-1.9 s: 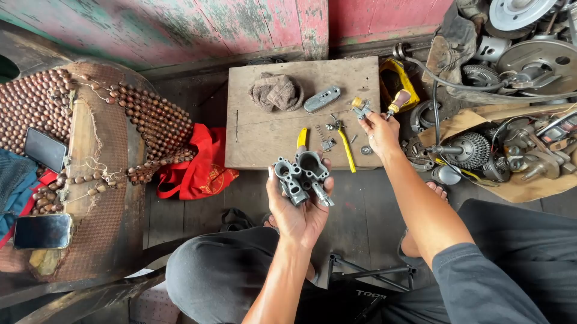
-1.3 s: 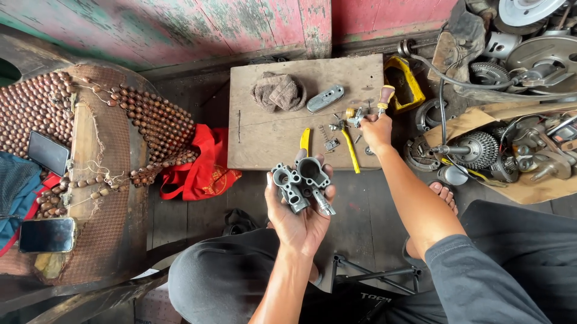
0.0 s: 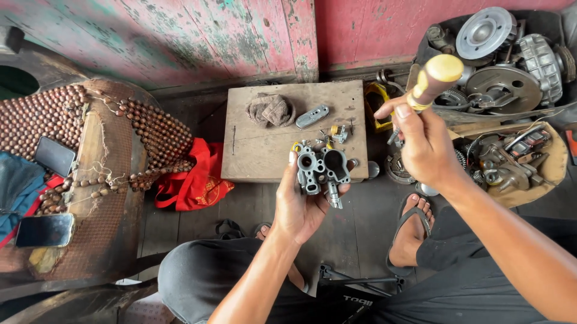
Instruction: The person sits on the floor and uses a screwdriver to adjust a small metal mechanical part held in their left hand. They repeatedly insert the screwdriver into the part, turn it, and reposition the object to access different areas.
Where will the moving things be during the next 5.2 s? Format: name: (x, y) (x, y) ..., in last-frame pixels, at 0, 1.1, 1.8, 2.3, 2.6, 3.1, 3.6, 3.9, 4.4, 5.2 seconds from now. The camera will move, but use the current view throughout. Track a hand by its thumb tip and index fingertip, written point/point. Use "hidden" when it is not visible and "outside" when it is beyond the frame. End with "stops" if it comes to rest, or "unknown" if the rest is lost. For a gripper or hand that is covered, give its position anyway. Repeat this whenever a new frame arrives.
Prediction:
grey metal carburetor body: (322, 171) (324, 164) (330, 170) (334, 173) (330, 172) (314, 157) (307, 153) (307, 151) (308, 156) (329, 166)
yellow and brown screwdriver: (420, 99) (557, 51) (463, 64) (451, 113) (437, 122) (431, 153) (407, 173) (400, 177) (395, 178) (410, 160)
left hand: (290, 151)/(325, 144) (294, 144)/(332, 144) (303, 155)/(333, 147) (309, 159)/(332, 149) (303, 156)/(328, 148) (281, 143)/(322, 138) (281, 146)/(315, 137) (279, 140)/(312, 136) (287, 148)/(313, 142) (304, 150)/(334, 150)
right hand: (404, 109)/(381, 117) outside/(540, 34) (425, 73)/(403, 76) (399, 126)/(399, 121) (393, 130)/(417, 112) (399, 151)/(388, 146) (395, 178)/(372, 164) (388, 183)/(385, 167) (383, 188)/(398, 169) (408, 170)/(419, 156)

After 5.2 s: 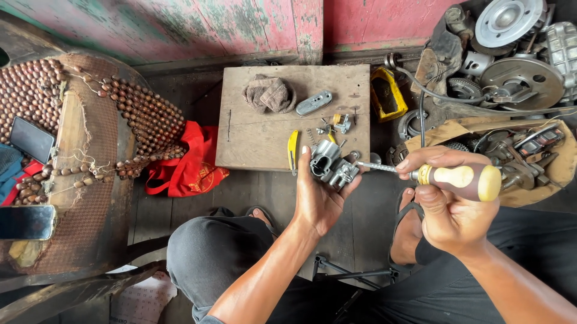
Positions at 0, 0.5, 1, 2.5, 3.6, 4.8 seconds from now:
grey metal carburetor body: (333, 167) (336, 167) (337, 168) (343, 175) (344, 175) (352, 177)
yellow and brown screwdriver: (427, 175) (440, 173) (450, 182) (425, 181) (425, 182) (446, 186)
left hand: (306, 148)/(338, 148) (306, 147)/(346, 154) (307, 147)/(349, 158) (319, 153)/(348, 165) (320, 158)/(348, 162) (329, 163)/(350, 168)
right hand: (425, 185)/(439, 170) (437, 183)/(444, 163) (441, 192)/(454, 169) (436, 191)/(423, 171) (435, 193)/(423, 173) (421, 170)/(422, 192)

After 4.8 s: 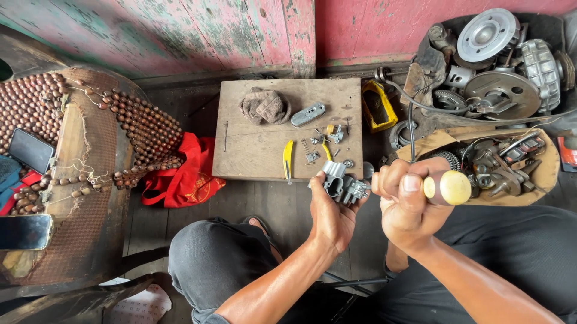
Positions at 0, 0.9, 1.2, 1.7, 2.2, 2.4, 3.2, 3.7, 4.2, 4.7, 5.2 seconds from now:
grey metal carburetor body: (343, 184) (338, 184) (337, 185) (337, 185) (333, 186) stops
yellow and brown screwdriver: (427, 187) (405, 183) (394, 188) (375, 189) (372, 177) (378, 176) (372, 182) (369, 188) stops
left hand: (322, 170)/(342, 175) (318, 170)/(344, 174) (317, 169)/(344, 177) (318, 172)/(342, 181) (313, 170)/(338, 180) (312, 171)/(337, 181) (314, 170)/(339, 179) (316, 171)/(339, 182) (309, 165)/(339, 177) (313, 163)/(339, 176) (315, 164)/(341, 176)
right hand: (404, 173)/(406, 193) (383, 186)/(392, 175) (373, 182)/(380, 184) (356, 206)/(370, 178) (353, 191)/(358, 170) (351, 186)/(351, 175) (346, 190)/(357, 188) (350, 189)/(355, 192) (350, 189)/(352, 186) (350, 192)/(359, 184) (356, 186)/(359, 188)

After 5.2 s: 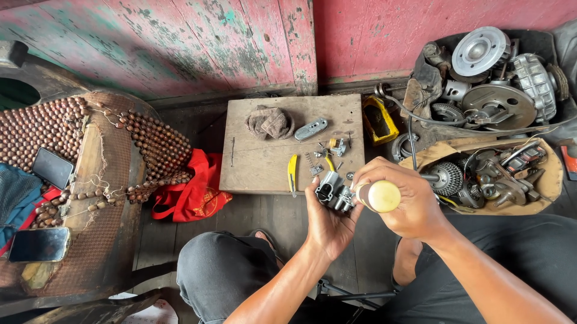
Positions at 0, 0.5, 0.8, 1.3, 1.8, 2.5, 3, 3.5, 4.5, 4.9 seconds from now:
yellow and brown screwdriver: (371, 194) (365, 193) (364, 190) (369, 194) (367, 193) (368, 194) (371, 194) (371, 190) (383, 186) (401, 176)
left hand: (317, 175)/(342, 186) (317, 174)/(343, 185) (316, 174)/(343, 185) (315, 175)/(341, 186) (317, 174)/(343, 186) (319, 177)/(344, 189) (318, 176)/(342, 188) (313, 172)/(346, 180) (323, 175)/(319, 171) (345, 191)/(309, 160)
right hand: (354, 193)/(357, 195) (357, 193)/(358, 190) (352, 197)/(353, 189) (350, 197)/(354, 194) (349, 198)/(356, 193) (352, 193)/(354, 195) (356, 190)/(351, 191) (354, 193)/(354, 192) (356, 192)/(364, 190) (367, 182)/(375, 181)

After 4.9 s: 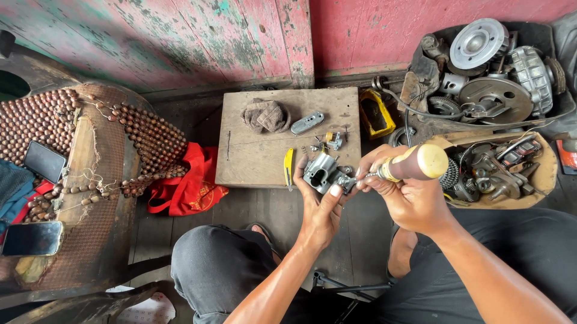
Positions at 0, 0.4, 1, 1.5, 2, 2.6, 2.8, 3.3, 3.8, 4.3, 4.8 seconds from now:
yellow and brown screwdriver: (395, 169) (398, 174) (390, 187) (386, 188) (378, 190) (374, 185) (376, 184) (375, 180) stops
left hand: (339, 184)/(304, 153) (358, 197)/(304, 155) (350, 191)/(306, 163) (348, 188)/(311, 167) (350, 184)/(314, 167) (349, 186)/(316, 168) stops
right hand: (360, 175)/(369, 175) (367, 176)/(377, 173) (359, 186)/(370, 185) (363, 183)/(361, 187) (350, 189)/(359, 180) (343, 188)/(350, 172) (347, 187)/(352, 178) (351, 186)/(359, 176) (352, 183)/(353, 180) stops

